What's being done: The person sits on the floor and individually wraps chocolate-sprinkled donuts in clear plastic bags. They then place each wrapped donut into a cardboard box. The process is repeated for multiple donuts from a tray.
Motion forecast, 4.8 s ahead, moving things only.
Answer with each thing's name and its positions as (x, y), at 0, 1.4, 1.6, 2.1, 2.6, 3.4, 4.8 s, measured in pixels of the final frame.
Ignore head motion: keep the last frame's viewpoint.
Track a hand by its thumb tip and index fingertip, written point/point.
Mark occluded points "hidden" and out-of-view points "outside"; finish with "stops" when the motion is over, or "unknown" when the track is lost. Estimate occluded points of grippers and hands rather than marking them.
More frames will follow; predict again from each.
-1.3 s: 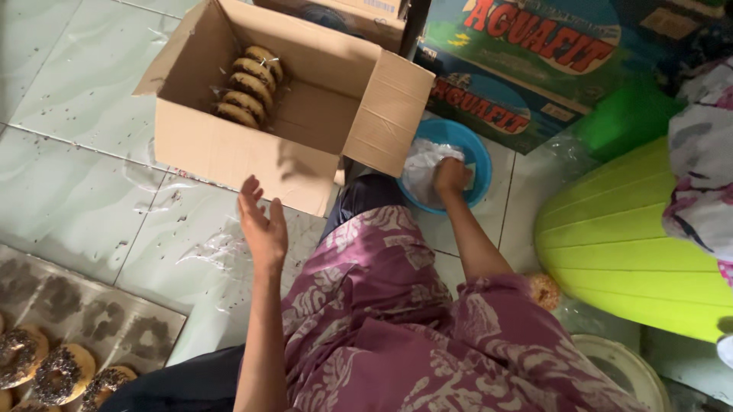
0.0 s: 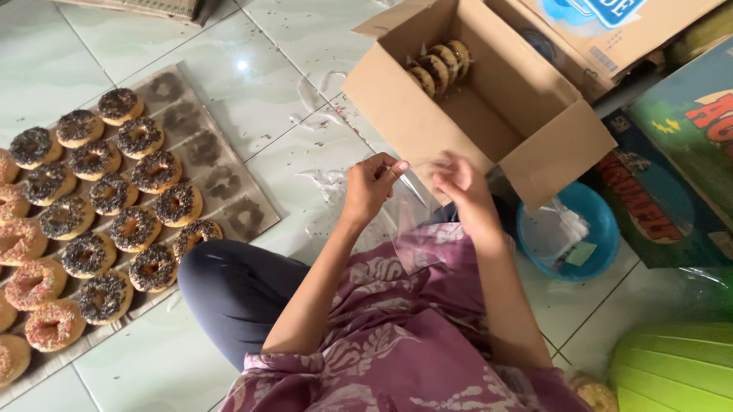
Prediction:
cardboard tray of donuts: (97, 229) (99, 236) (95, 229) (114, 211) stops
chocolate-sprinkled donut: (198, 238) (198, 238) (198, 238) (198, 238) (198, 238) (198, 238) (264, 170)
clear plastic bag: (421, 217) (360, 245) (335, 216) (334, 198) (361, 179) (364, 206) (232, 174)
left hand: (404, 163)/(399, 174) (272, 186)/(258, 195) (265, 192)/(263, 196) (276, 180)/(277, 181) (339, 160)/(346, 158) (346, 191)/(346, 183) (193, 163)/(218, 157)
right hand: (433, 183)/(438, 166) (368, 211)/(350, 225) (348, 210)/(336, 217) (357, 200)/(347, 201) (350, 193)/(348, 175) (324, 243)/(339, 189) (280, 200)/(304, 164)

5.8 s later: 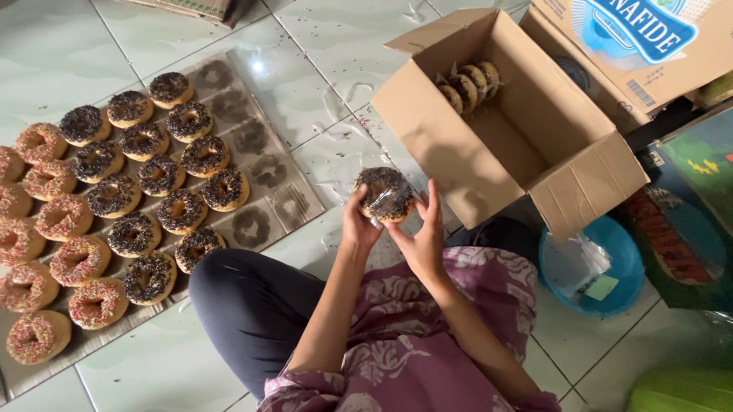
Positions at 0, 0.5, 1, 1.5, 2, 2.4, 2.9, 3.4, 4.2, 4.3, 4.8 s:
chocolate-sprinkled donut: (384, 195) (386, 192) (361, 186) (389, 178) (378, 189) (348, 179) (369, 195) (400, 221) (399, 199) (404, 203) (434, 206)
clear plastic bag: (385, 195) (386, 196) (363, 192) (391, 178) (380, 194) (350, 178) (369, 195) (400, 218) (399, 198) (403, 200) (430, 205)
left hand: (365, 188)/(373, 173) (380, 195)/(382, 180) (375, 196)/(371, 182) (372, 195)/(367, 191) (336, 176)/(382, 168) (311, 171)/(353, 160) (341, 183)/(373, 184) (373, 192)/(380, 192) (366, 178)/(362, 180) (366, 176)/(363, 179) (395, 170)/(414, 172)
right hand: (387, 225)/(433, 181) (393, 222)/(437, 180) (417, 212)/(427, 193) (415, 202)/(416, 203) (378, 237)/(379, 229) (386, 271)/(386, 270) (388, 209)/(391, 202) (422, 191)/(417, 198) (435, 185)/(429, 182) (441, 183)/(438, 183) (470, 176)/(478, 165)

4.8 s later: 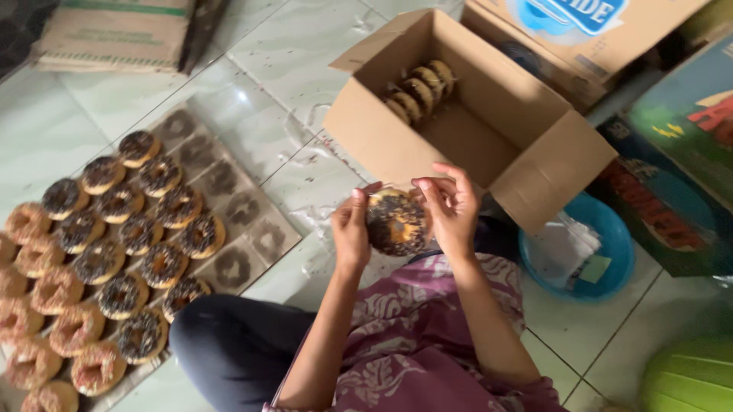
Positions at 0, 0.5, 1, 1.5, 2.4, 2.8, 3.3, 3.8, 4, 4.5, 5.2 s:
chocolate-sprinkled donut: (396, 221) (459, 112) hidden hidden (399, 113) (399, 113) hidden hidden hidden hidden hidden
clear plastic bag: (396, 219) (457, 112) hidden hidden (399, 113) (399, 113) hidden hidden hidden hidden hidden
clear plastic bag: hidden hidden hidden hidden hidden (559, 223) (478, 242) (374, 261) (374, 260) (363, 258) (339, 245)
left hand: (354, 191)/(377, 188) (349, 152)/(360, 141) (402, 177)/(396, 159) (381, 207)/(380, 194) (304, 313)/(303, 315) (317, 272)/(318, 266) (438, 247)/(409, 189) (356, 223)/(349, 218) (348, 220)/(348, 221) (353, 216)/(364, 223) (379, 240)/(384, 232)
right hand: (428, 184)/(434, 171) (438, 129)/(448, 115) (373, 119)/(373, 117) (384, 118)/(384, 110) (549, 234)/(567, 239) (582, 229)/(588, 231) (483, 238)/(490, 223) (407, 204)/(399, 192) (378, 226)/(369, 216) (385, 227)/(373, 246) (364, 243)/(331, 235)

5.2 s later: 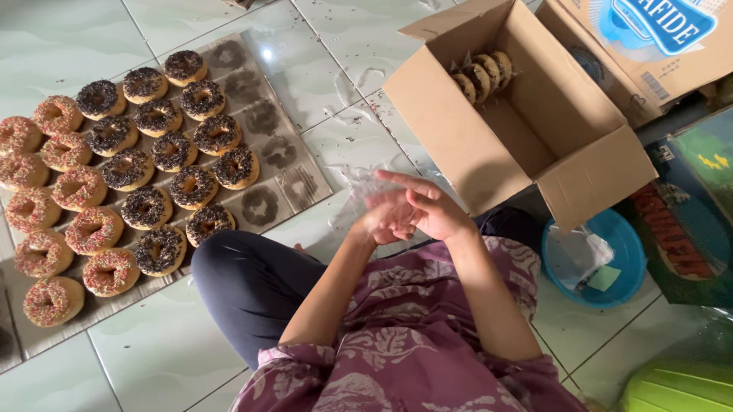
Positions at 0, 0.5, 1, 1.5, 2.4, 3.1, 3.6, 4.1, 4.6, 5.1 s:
chocolate-sprinkled donut: (236, 167) (236, 167) (236, 167) (236, 167) (384, 146) (388, 157) (386, 154) (378, 161) (354, 158) (377, 170)
clear plastic bag: (376, 197) (362, 200) (379, 193) (261, 159) (320, 146) (387, 168) (392, 159) (377, 168) (355, 157) (377, 171)
left hand: (408, 204)/(414, 198) (378, 184)/(391, 178) (342, 167)/(352, 159) (238, 134)/(258, 132) (298, 128)/(309, 121) (377, 163)/(383, 150) (372, 166)/(367, 156) (332, 152)/(380, 143) (317, 149)/(358, 138) (346, 157)/(382, 156)
right hand: (415, 192)/(381, 179) (393, 190)/(358, 183) (334, 224)/(342, 187) (253, 185)/(259, 153) (381, 173)/(433, 134) (390, 192)/(436, 157) (419, 177)/(416, 174) (377, 215)/(380, 206) (393, 254)/(397, 252) (393, 187)/(396, 179)

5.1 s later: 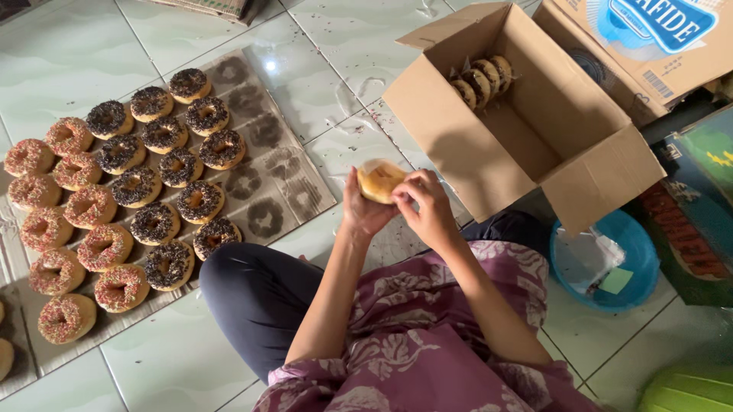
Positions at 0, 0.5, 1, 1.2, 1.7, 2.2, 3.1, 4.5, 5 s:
chocolate-sprinkled donut: (383, 182) (413, 213) (403, 197) (401, 196) (402, 194) (427, 203) (540, 89) (513, 101) (519, 108)
clear plastic bag: (383, 183) (413, 209) (404, 196) (402, 195) (402, 194) (427, 202) (537, 89) (515, 101) (520, 109)
left hand: (353, 170)/(387, 168) (384, 180)/(391, 182) (371, 167)/(372, 171) (372, 169)/(370, 171) (374, 173)/(371, 179) (386, 184)/(405, 178) (435, 158)/(432, 148) (395, 184)/(395, 181) (345, 173)/(346, 172)
right hand: (399, 198)/(402, 191) (438, 183)/(436, 184) (442, 188)/(437, 177) (441, 188)/(435, 172) (441, 184)/(436, 178) (463, 166)/(454, 170) (530, 109)/(541, 102) (491, 123)/(504, 126) (392, 192)/(388, 196)

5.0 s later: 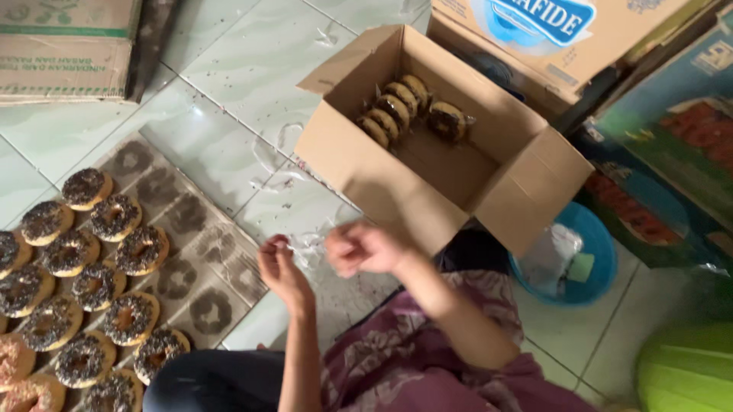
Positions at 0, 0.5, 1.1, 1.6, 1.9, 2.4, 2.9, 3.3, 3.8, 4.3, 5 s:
clear plastic bag: hidden hidden (534, 226) (540, 228) (555, 236) (458, 291) (384, 324) (380, 307) (364, 315) (353, 283) (371, 286)
left hand: (280, 241)/(282, 239) (285, 265)/(283, 262) (354, 268)/(356, 266) (353, 273)/(356, 270) (353, 273)/(355, 269) (432, 290)/(407, 250) (364, 268)/(362, 270) (357, 271)/(358, 273) (356, 264)/(362, 273) (346, 270)/(360, 258) (332, 250)/(345, 239)
right hand: (335, 248)/(333, 253) (542, 211)/(536, 205) (538, 232)/(558, 230) (556, 227)/(563, 227) (578, 225)/(580, 227) (467, 263)/(467, 271) (395, 281)/(386, 276) (386, 276)/(379, 271) (397, 276)/(373, 311) (370, 308)/(335, 275) (344, 336)/(338, 274)

